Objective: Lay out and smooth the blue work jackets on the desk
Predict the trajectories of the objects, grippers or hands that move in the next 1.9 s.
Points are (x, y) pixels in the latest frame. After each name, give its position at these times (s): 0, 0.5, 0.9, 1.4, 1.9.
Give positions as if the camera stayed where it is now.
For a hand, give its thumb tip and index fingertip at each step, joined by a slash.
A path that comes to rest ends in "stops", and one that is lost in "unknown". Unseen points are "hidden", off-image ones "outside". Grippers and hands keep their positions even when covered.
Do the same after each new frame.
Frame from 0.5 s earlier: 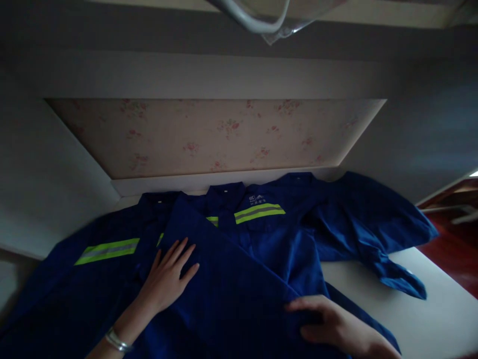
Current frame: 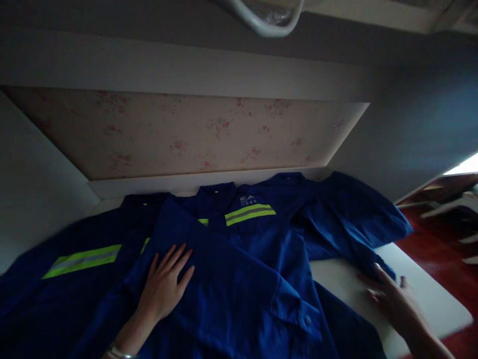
blue work jacket with reflective stripes: (235, 279) (236, 285) (228, 286) stops
left hand: (193, 268)/(193, 251) (201, 276)/(204, 258) (210, 295)/(206, 279) (153, 325)/(166, 313) (171, 322)/(168, 331)
right hand: (366, 264)/(383, 268) (303, 276)/(303, 270) (261, 301)/(253, 284) (271, 283)/(263, 261) (275, 287)/(259, 280)

